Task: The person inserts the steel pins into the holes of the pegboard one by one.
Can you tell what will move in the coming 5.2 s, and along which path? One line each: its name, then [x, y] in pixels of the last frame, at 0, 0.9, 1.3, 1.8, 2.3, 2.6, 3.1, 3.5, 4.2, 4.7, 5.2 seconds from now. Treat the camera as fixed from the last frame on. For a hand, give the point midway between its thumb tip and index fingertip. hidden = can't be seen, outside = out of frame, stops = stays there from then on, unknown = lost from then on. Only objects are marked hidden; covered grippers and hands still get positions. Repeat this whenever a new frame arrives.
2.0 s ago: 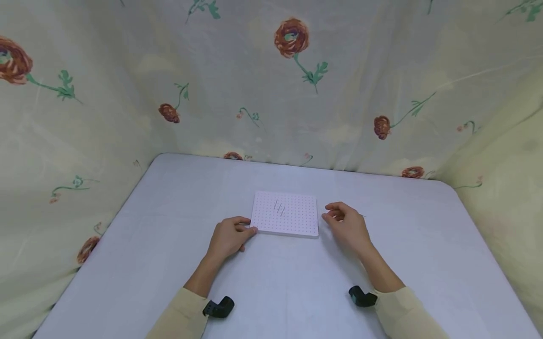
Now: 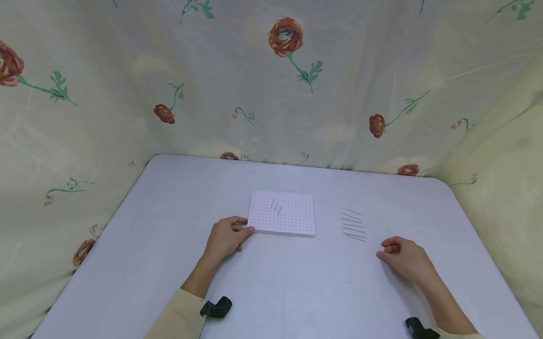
thin steel pin: [356, 238] [356, 238] [354, 238] [354, 236] [353, 231] [352, 225] [349, 219] [345, 220] [319, 213] [299, 211] [287, 211]
right hand: [379, 245] [367, 240] [364, 239] [364, 242] [361, 236] [360, 224] [356, 215] [348, 212] [324, 203] [305, 201] [294, 203]

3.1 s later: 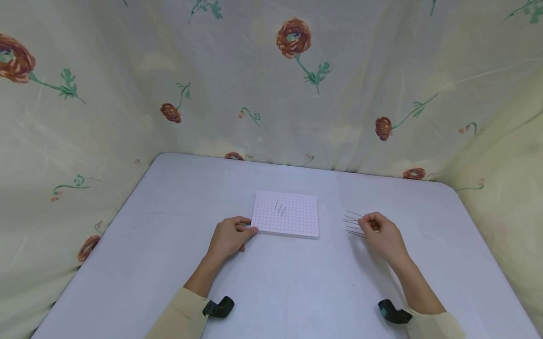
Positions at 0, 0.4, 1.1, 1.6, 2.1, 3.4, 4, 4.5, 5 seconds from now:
thin steel pin: [353, 221] [349, 223] [323, 215] [303, 212] [291, 212] [287, 215] stops
right hand: [361, 218] [352, 215] [328, 205] [309, 202] [298, 204] [300, 212] [341, 221] [362, 231] [383, 242]

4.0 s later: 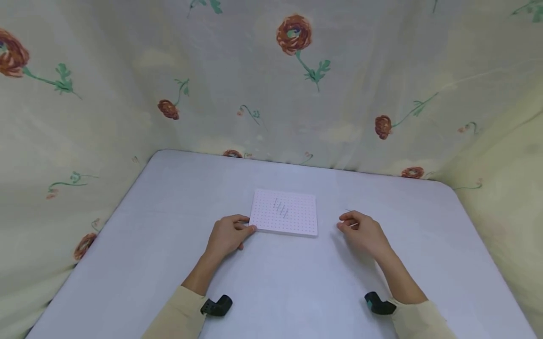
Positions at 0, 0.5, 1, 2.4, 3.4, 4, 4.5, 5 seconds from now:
thin steel pin: [356, 233] [356, 233] [356, 233] [356, 233] [357, 236] [358, 232] [355, 226] [341, 219]
right hand: [340, 219] [360, 229] [381, 241] [373, 240] [365, 238] [368, 238] [364, 225] [350, 214]

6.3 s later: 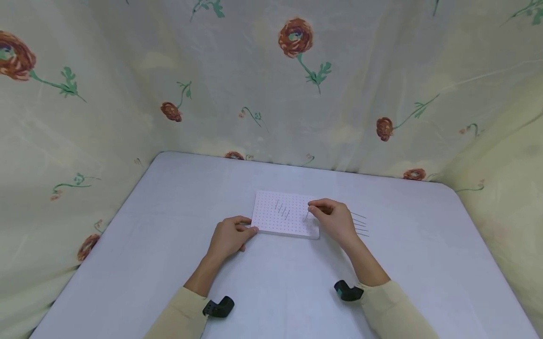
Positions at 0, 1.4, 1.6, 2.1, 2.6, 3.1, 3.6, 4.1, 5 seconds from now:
thin steel pin: [307, 213] [290, 219] stops
right hand: [313, 205] [295, 214] [295, 215] [309, 214] [347, 218] [370, 226] [386, 234] [392, 243] [385, 241]

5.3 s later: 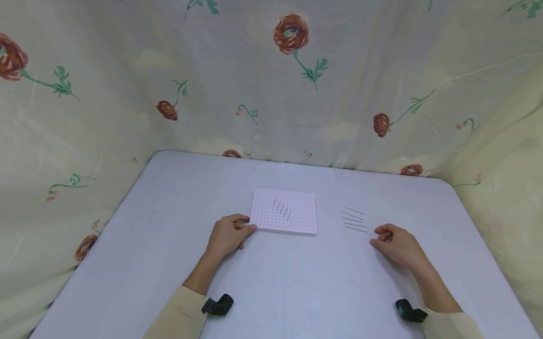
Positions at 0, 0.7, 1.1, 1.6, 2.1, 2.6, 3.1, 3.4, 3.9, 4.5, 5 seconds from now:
thin steel pin: [356, 229] [356, 229] [355, 229] [354, 230] [355, 225] [349, 219] [339, 216] [338, 219] [337, 217] [325, 220] [310, 218]
right hand: [373, 234] [363, 229] [362, 230] [362, 231] [364, 229] [355, 214] [348, 208] [344, 205] [341, 206] [328, 210] [316, 209]

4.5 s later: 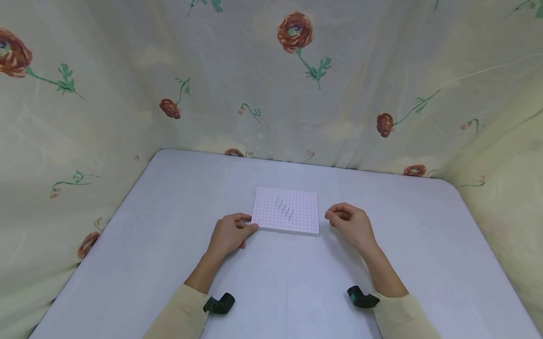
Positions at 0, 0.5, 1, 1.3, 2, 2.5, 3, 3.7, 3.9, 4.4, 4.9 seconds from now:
thin steel pin: [327, 219] [312, 218] [300, 217] [297, 217] stops
right hand: [330, 210] [318, 209] [308, 207] [305, 208] [301, 210] [299, 213] [302, 214] [324, 211] [333, 211] [354, 214] [374, 219]

